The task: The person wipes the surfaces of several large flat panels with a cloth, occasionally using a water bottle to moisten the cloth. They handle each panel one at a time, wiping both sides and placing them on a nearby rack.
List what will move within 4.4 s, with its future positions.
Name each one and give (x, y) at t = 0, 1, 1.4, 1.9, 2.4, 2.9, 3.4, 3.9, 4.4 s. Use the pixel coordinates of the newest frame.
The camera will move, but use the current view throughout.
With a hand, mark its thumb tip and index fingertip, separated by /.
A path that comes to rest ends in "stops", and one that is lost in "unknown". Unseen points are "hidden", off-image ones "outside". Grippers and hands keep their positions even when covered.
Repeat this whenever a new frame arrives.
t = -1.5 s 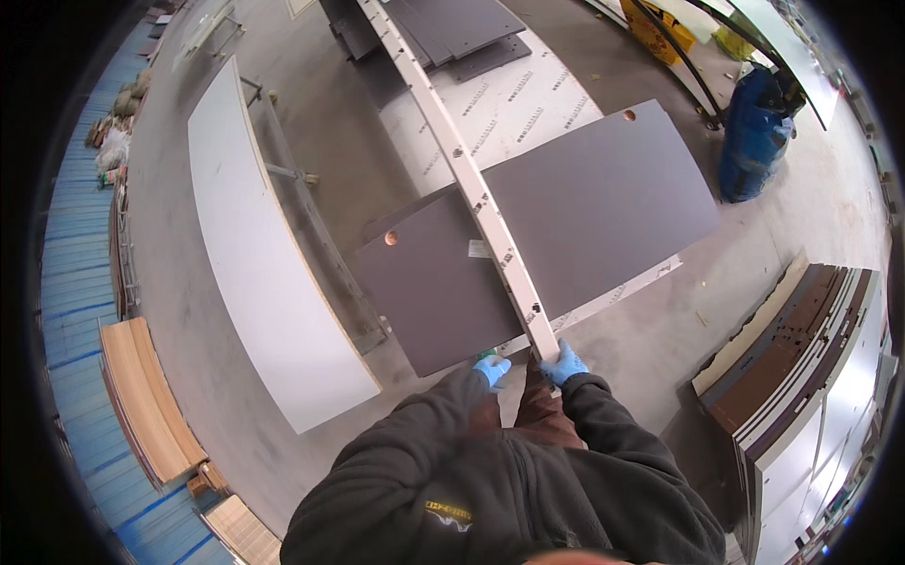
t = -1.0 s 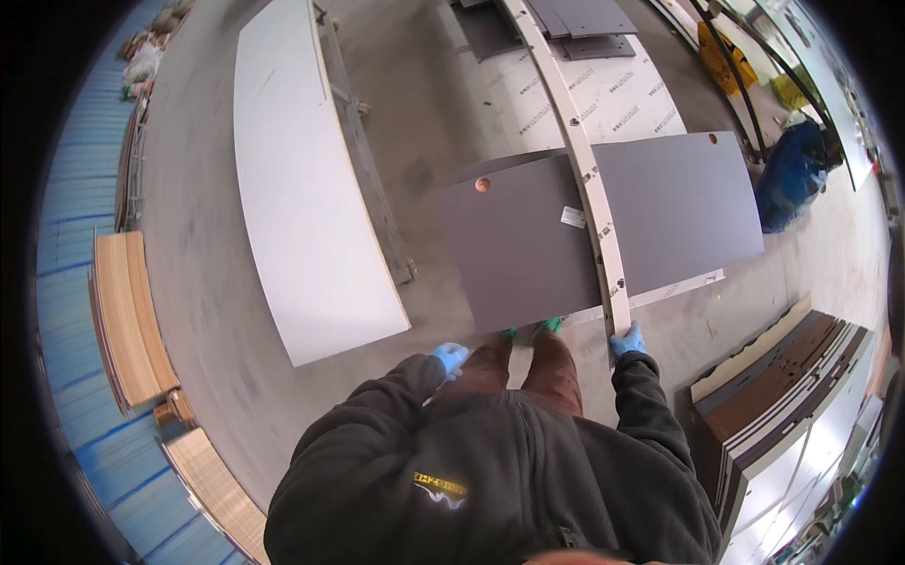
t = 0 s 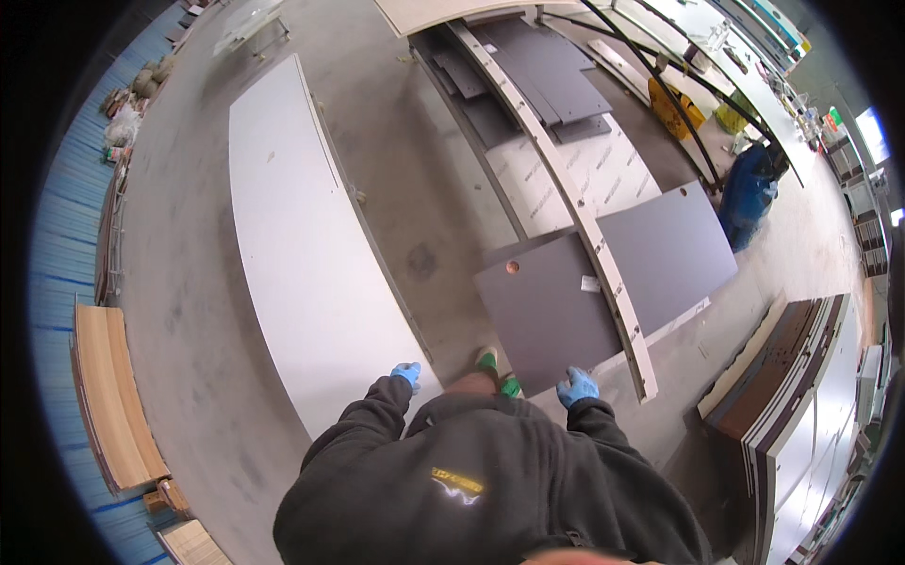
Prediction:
large light wood panels: (445, 8) (445, 8) (445, 8) (445, 8) (446, 2) outside outside outside outside
left hand: (422, 364)/(418, 367) (361, 180)/(360, 185) (350, 122)/(351, 129) (313, 114)/(308, 123) (362, 4)/(356, 4) outside outside outside outside
right hand: (560, 382)/(570, 370) (479, 192)/(488, 196) (462, 126)/(469, 133) (452, 59)/(460, 63) (482, 44)/(483, 60) (477, 51)/(486, 63) (436, 43)/(425, 56) (426, 42)/(417, 54) (418, 38)/(410, 50)

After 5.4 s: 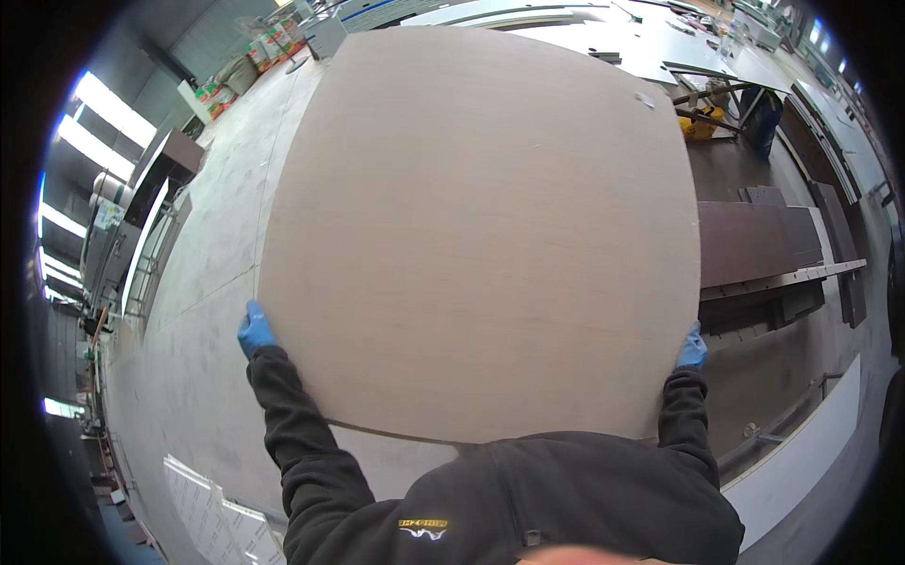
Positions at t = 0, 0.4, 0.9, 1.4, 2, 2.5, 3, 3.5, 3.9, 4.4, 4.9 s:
large light wood panels: (481, 226) (410, 184) (411, 127) (431, 81) (475, 61) (485, 69) (486, 45) stops
flat cart stacked with panels: (749, 275) (749, 275) (749, 275) (749, 275) (749, 275) (749, 275) (749, 275) (749, 275) (749, 275) (749, 275) (692, 278)
left hand: (251, 303)/(264, 315) (229, 251)/(239, 263) (261, 145)/(265, 158) (304, 81)/(305, 91) (388, 21)/(385, 30) (412, 19)/(407, 15) (454, 65)/(468, 57) (494, 185)/(504, 190) (500, 210)/(506, 212) (482, 201)/(483, 201) (492, 211)/(488, 213)
right hand: (694, 320)/(680, 323) (616, 262)/(607, 277) (558, 213)/(551, 235) (533, 135)/(531, 155) (515, 110)/(511, 126) (506, 110)/(502, 123) (515, 212)/(510, 219) (510, 303)/(503, 308) (536, 327)/(529, 335) (530, 338)/(513, 329) (522, 356)/(510, 343)

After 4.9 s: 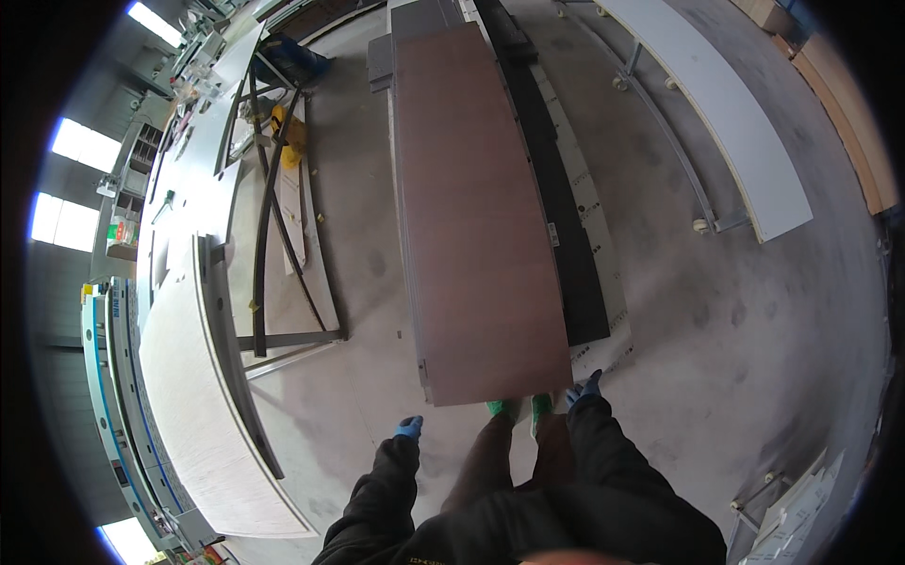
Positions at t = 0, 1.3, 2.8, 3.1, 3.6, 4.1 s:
flat cart stacked with panels: (495, 155) (488, 175) (507, 107) stops
right hand: (599, 369)/(578, 380) (615, 347)/(617, 356) (332, 218)/(340, 206) (344, 188)/(361, 189) (342, 88)/(349, 88) (265, 63)/(267, 62)

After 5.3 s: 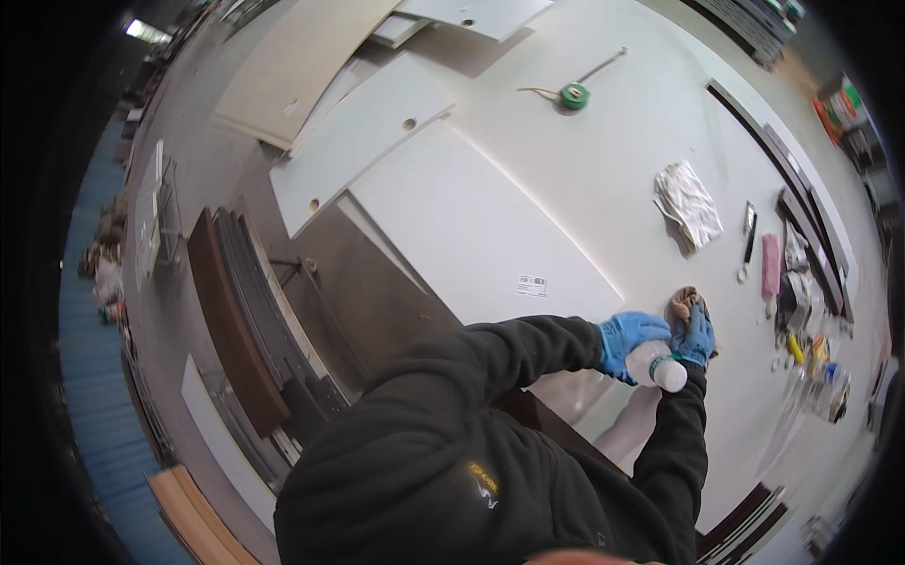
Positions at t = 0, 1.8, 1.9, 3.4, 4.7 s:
clear plastic water bottle: (653, 364) (222, 369) (222, 372) (310, 468) (310, 464)
tan cloth: (687, 314) (230, 344) (230, 346) (250, 388) (231, 344)
left hand: (639, 383)/(671, 337) (230, 356)/(245, 358) (230, 360)/(244, 361) (318, 459)/(330, 477) (290, 431)/(298, 408)
right hand: (682, 316)/(695, 299) (221, 319)/(232, 330) (220, 323)/(232, 332) (264, 382)/(258, 390) (245, 349)/(236, 352)

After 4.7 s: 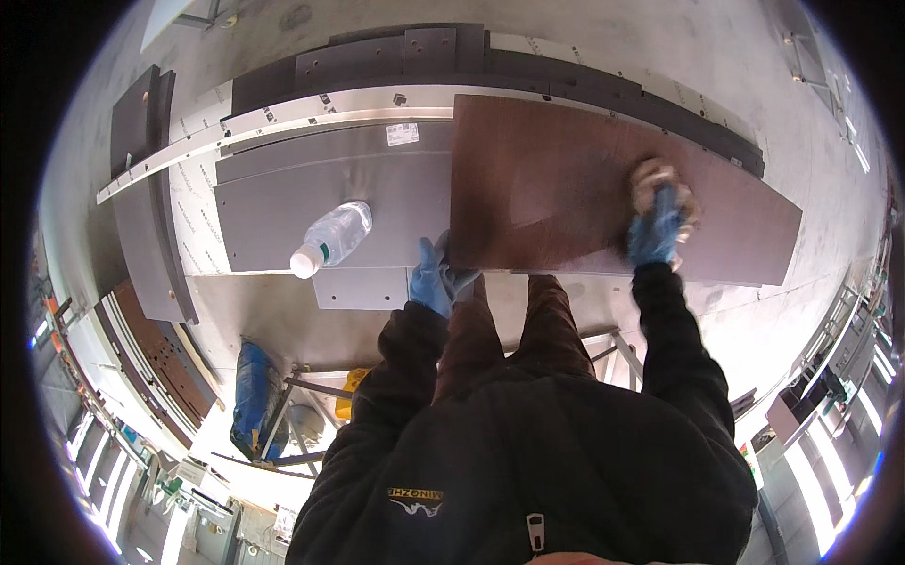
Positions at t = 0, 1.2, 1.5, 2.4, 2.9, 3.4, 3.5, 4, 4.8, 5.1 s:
tan cloth: (662, 205) (484, 133) (476, 184) (562, 173) (739, 184) (782, 217) (734, 192) (791, 253) (556, 255) (644, 240)
left hand: (418, 239)/(456, 230) (412, 245)/(446, 232) (432, 249)/(446, 239) (433, 245)/(434, 238) (382, 247)/(376, 242) (364, 245)/(371, 244) (363, 244)/(370, 244) (366, 240)/(369, 239) (373, 234)/(374, 234) (372, 233)/(375, 232)
right hand: (628, 207)/(646, 181) (447, 182)/(439, 147) (447, 216)/(432, 191) (514, 203)/(534, 159) (722, 183)/(736, 165) (771, 201)/(778, 195) (715, 191)/(722, 178) (786, 243)/(792, 242) (541, 285)/(537, 265) (616, 269)/(627, 239)

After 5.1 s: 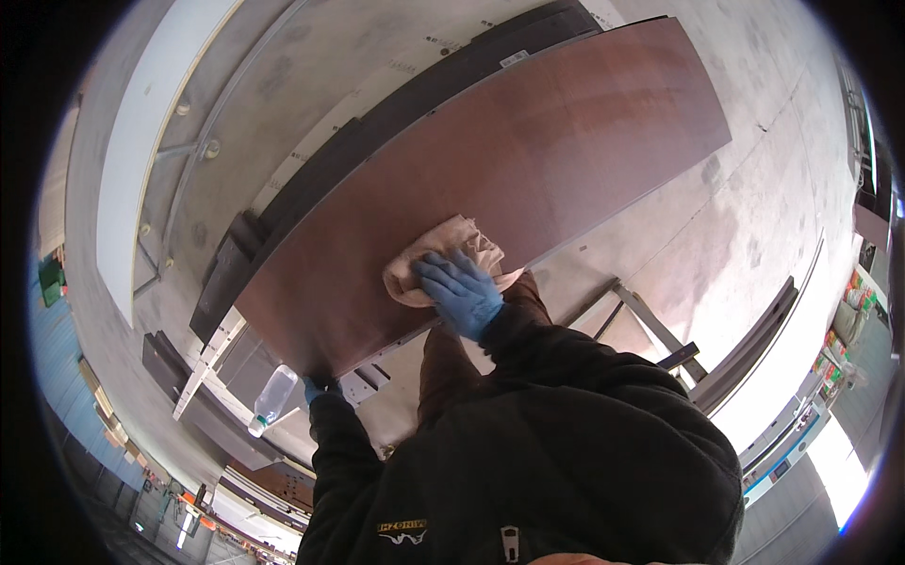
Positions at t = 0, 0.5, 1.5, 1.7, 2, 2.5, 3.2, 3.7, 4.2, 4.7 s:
reddish-brown panel: (474, 184) (474, 184) (474, 184) (474, 184) (474, 184) (474, 184) (474, 184) (474, 184) (450, 185) (470, 213)
tan cloth: (445, 258) (690, 116) (333, 317) (369, 315) (609, 133) (719, 123) (342, 298) (319, 353) (421, 259) (610, 139)
left hand: (300, 372)/(309, 365) (301, 367)/(306, 360) (315, 369)/(321, 361) (313, 369)/(321, 359) (304, 375)/(312, 368) (300, 379)/(309, 372) (321, 367)/(326, 359) (316, 380)/(331, 353) (319, 354)/(324, 345) (267, 315)/(280, 318)
right hand: (430, 310)/(412, 284) (671, 117)/(678, 103) (335, 348)/(312, 334) (369, 352)/(351, 338) (578, 154)/(586, 123) (701, 127)/(719, 120) (355, 338)/(326, 329) (338, 376)/(317, 379) (427, 250)/(419, 228) (631, 114)/(631, 104)

